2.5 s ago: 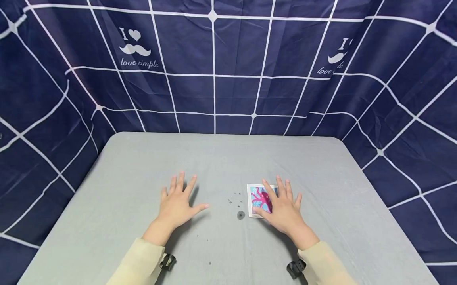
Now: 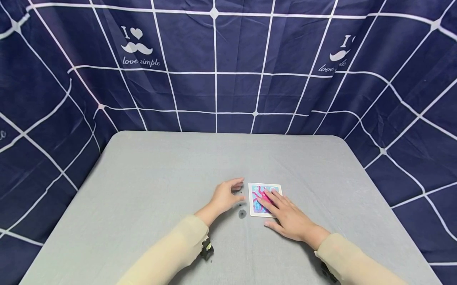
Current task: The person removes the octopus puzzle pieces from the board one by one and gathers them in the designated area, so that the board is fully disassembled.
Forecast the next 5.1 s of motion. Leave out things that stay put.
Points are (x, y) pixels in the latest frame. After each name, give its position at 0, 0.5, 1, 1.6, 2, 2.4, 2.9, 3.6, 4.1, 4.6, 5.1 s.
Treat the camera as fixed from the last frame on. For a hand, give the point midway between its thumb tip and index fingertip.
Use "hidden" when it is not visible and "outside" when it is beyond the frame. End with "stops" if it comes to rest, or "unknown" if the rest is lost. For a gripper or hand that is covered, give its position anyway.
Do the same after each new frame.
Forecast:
left hand: (252, 189) (256, 187) (259, 188) (259, 188) (259, 188) (259, 187) (259, 187) (259, 184) (259, 184) (260, 186) (261, 188)

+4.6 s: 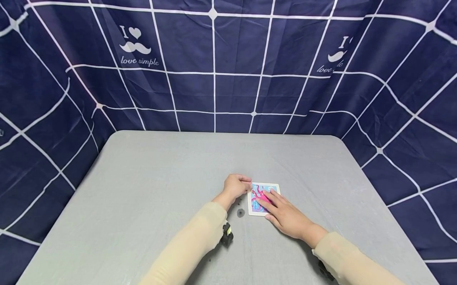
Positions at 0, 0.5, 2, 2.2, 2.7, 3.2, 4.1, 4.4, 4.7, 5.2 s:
blue and pink corner puzzle piece: (256, 188) (256, 189) (243, 184) (237, 183) (223, 180) (212, 181) (205, 184) stops
left hand: (258, 185) (259, 187) (247, 182) (241, 180) (227, 177) (215, 179) (209, 182) (209, 183) (206, 182) (207, 176)

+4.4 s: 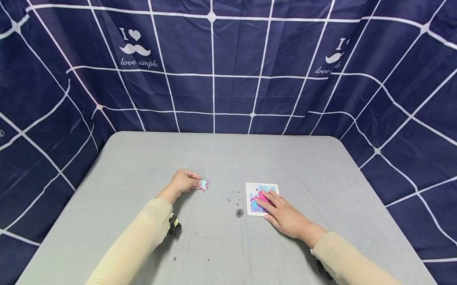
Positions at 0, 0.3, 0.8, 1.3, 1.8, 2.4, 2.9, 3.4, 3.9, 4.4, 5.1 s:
left hand: (207, 183) (205, 182) (206, 177) (211, 177) (223, 179) (241, 183) (253, 186) (259, 187) (260, 186) stops

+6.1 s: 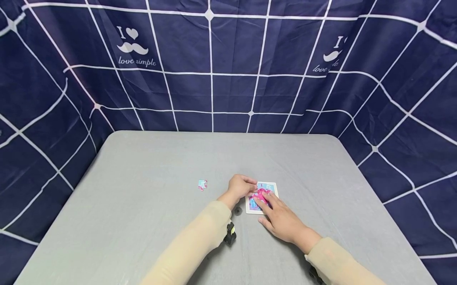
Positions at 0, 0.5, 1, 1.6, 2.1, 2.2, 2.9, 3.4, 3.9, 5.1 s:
blue and pink edge puzzle piece: (261, 187) (261, 186) (256, 185) (244, 183) (231, 182) (229, 182) (221, 184) stops
left hand: (264, 187) (263, 186) (258, 183) (245, 182) (231, 181) (229, 181) (222, 183) (220, 185) (217, 182) (232, 183)

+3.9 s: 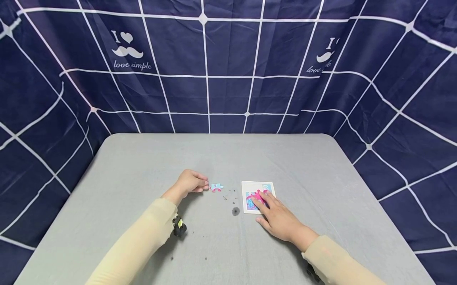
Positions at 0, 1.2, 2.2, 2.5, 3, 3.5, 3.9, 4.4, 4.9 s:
left hand: (214, 183) (229, 184) (245, 185) (249, 186) (258, 184) (266, 183) stops

